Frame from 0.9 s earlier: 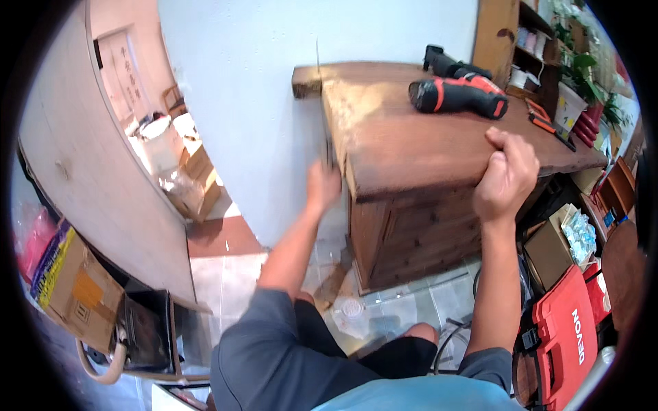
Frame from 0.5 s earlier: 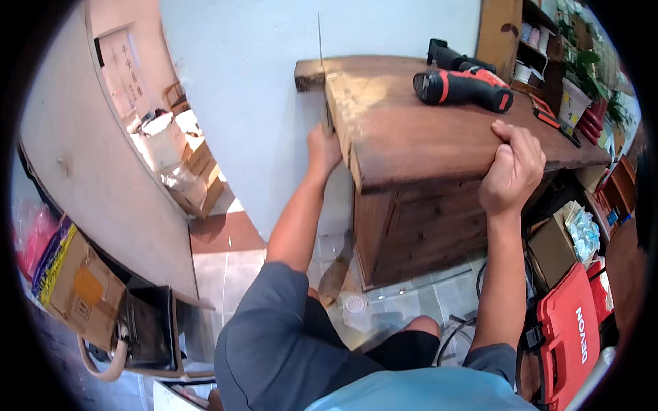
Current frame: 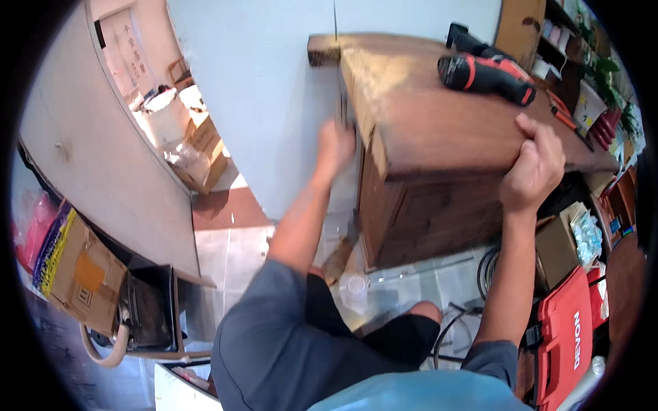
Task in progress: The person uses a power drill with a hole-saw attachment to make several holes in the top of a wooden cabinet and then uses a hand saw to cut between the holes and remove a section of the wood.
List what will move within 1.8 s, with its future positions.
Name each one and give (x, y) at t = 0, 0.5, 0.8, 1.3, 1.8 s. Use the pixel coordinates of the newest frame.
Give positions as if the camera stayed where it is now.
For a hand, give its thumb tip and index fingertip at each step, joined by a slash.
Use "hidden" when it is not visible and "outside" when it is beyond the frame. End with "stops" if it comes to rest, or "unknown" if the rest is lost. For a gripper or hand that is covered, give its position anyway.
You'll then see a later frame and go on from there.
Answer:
thin-bladed hand saw: (341, 86) (356, 103) (351, 97) (358, 100) (357, 85)
left hand: (351, 116)/(351, 115) (361, 121)/(361, 116) (357, 114)/(350, 105) (364, 129)/(363, 128) (367, 126)/(365, 115)
right hand: (531, 140)/(524, 122) (545, 135)/(539, 118) (549, 138)/(542, 122) (561, 137)/(555, 121) (556, 137)/(550, 119)

